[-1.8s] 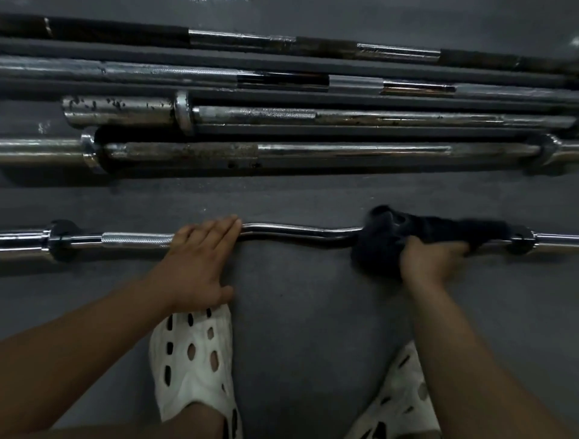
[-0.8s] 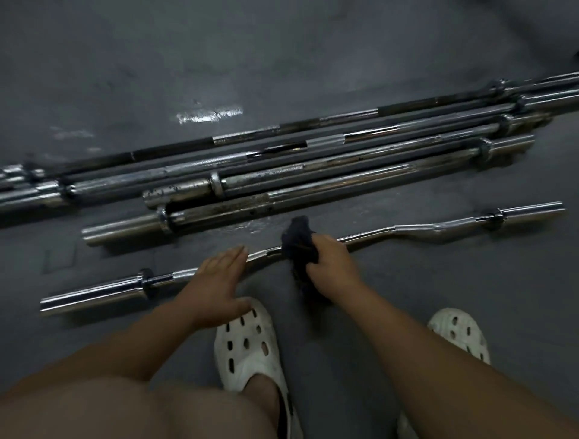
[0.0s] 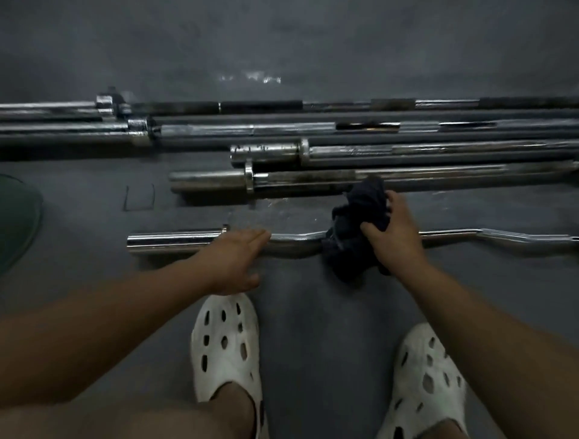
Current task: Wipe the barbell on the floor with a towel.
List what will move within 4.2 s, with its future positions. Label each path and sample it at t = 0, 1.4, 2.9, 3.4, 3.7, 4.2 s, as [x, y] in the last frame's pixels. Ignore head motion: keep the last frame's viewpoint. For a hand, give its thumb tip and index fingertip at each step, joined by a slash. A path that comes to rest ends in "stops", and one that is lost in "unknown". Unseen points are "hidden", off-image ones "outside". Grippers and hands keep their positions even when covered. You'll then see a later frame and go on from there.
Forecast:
dark navy towel: [356, 230] [314, 237] [287, 250] [312, 245] [271, 241] [282, 249]
left hand: [261, 274]/[271, 225] [240, 281]/[242, 233] [247, 273]/[253, 228] [244, 256]/[245, 214] [229, 239]/[238, 210] [220, 256]/[222, 230]
right hand: [362, 224]/[383, 195] [301, 251]/[309, 233] [313, 260]/[309, 236] [314, 256]/[320, 235] [254, 257]/[248, 237] [288, 239]/[299, 225]

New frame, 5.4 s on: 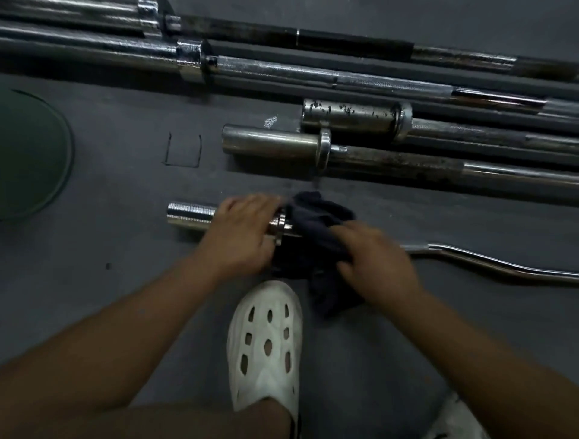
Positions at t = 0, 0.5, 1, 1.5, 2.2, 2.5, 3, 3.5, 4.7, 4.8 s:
dark navy towel: [318, 249] [344, 255] [383, 261] [424, 270] [414, 268] [422, 253] [414, 251] [522, 300] outside outside
chrome EZ curl bar: [511, 270] [522, 265] [520, 283] [519, 282] [516, 280] [518, 279] [525, 281] [554, 296] stops
left hand: [267, 239]/[270, 199] [268, 233]/[275, 187] [299, 284]/[303, 238] [307, 290]/[318, 236] [348, 281]/[350, 240] [349, 285]/[347, 243] [356, 294]/[349, 249] [459, 310]/[492, 213] outside outside
right hand: [339, 262]/[327, 232] [363, 276]/[352, 245] [409, 277]/[397, 239] [448, 290]/[442, 250] [434, 304]/[424, 254] [391, 282]/[392, 238] [408, 287]/[394, 243] [561, 316]/[539, 271] outside outside

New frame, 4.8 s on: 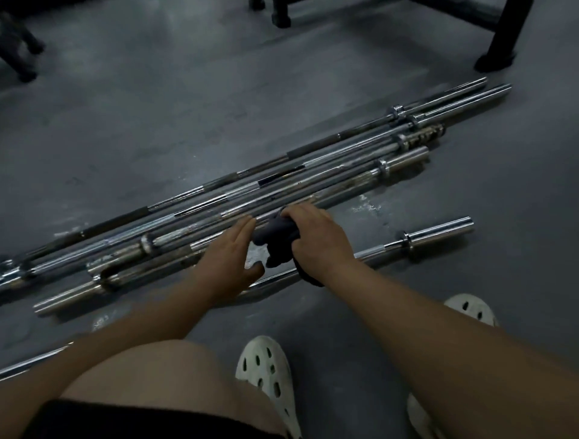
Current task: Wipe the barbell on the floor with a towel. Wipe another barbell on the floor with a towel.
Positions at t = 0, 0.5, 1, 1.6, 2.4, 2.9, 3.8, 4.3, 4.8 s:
dark navy towel: [280, 241] [331, 224] [375, 220] [371, 185] [370, 180] [361, 193] [363, 193] [369, 200] [364, 202]
short straight steel barbell: [249, 226] [249, 226] [249, 226] [249, 226] [249, 223] [252, 232] [257, 234] [256, 241] [262, 235]
left hand: [263, 263]/[253, 215] [282, 231]/[263, 177] [326, 235]/[318, 192] [331, 196]/[318, 168] [311, 208]/[304, 202] [314, 221]/[306, 211] [319, 224]/[309, 224] [331, 226]/[314, 231] [331, 225]/[314, 225]
right hand: [302, 239]/[284, 214] [359, 221]/[328, 193] [401, 220]/[379, 192] [391, 181]/[370, 168] [386, 176]/[372, 164] [369, 183]/[359, 178] [372, 189]/[363, 175] [360, 221]/[347, 205] [378, 204]/[359, 192]

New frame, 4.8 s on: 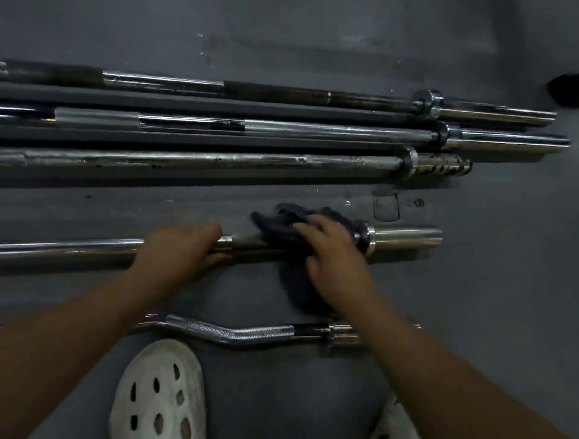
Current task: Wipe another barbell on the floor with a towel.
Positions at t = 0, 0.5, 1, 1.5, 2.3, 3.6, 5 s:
dark navy towel: [303, 246] [317, 244] [287, 247] [300, 249] [309, 231] [318, 245] [329, 258]
short straight steel barbell: [86, 247] [69, 252] [73, 257] [59, 255] [59, 253] [68, 244] [75, 232]
left hand: [236, 259]/[213, 241] [243, 269]/[213, 258] [231, 266]/[214, 248] [234, 272]/[214, 260] [234, 266]/[213, 251] [236, 264]/[207, 251] [223, 252]/[207, 234]
right hand: [321, 261]/[305, 225] [308, 272]/[302, 242] [314, 263]/[302, 227] [297, 268]/[296, 237] [277, 261]/[289, 233] [308, 270]/[316, 231] [335, 264]/[367, 231]

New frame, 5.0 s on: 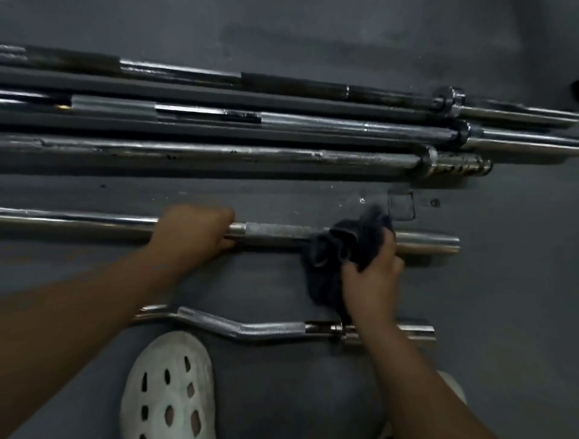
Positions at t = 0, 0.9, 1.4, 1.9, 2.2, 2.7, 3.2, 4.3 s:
dark navy towel: [342, 255] [276, 240] [308, 252] [319, 249] [323, 254] [287, 256] [313, 246] [317, 257]
short straight steel barbell: [90, 220] [88, 214] [81, 219] [80, 213] [78, 216] [73, 210] [83, 218] [92, 215]
left hand: [235, 245]/[220, 226] [231, 241]/[220, 230] [249, 244]/[225, 225] [254, 226]/[221, 226] [249, 206]/[223, 226] [247, 201]/[222, 211] [246, 232]/[221, 234] [247, 202]/[226, 207]
right hand: [349, 262]/[383, 229] [271, 261]/[289, 211] [337, 250]/[354, 212] [303, 260]/[322, 220] [327, 261]/[358, 227] [281, 275]/[297, 228] [331, 251]/[347, 212] [324, 257]/[351, 210]

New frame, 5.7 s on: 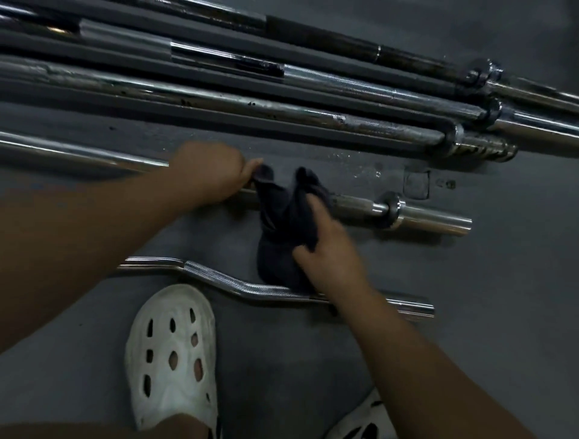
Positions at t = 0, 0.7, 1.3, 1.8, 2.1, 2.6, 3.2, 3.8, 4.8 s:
dark navy towel: [289, 228] [301, 228] [292, 233] outside outside [218, 296] [249, 227] [241, 207] [255, 209]
short straight steel barbell: [100, 157] [86, 155] [89, 192] [89, 192] [89, 192] [89, 192] [127, 168] [128, 169] [130, 175]
left hand: [259, 161]/[228, 174] [254, 168]/[236, 186] [210, 221]/[207, 160] unknown
right hand: [299, 246]/[313, 192] [301, 239]/[319, 185] [280, 258]/[326, 189] outside/[303, 420] unknown

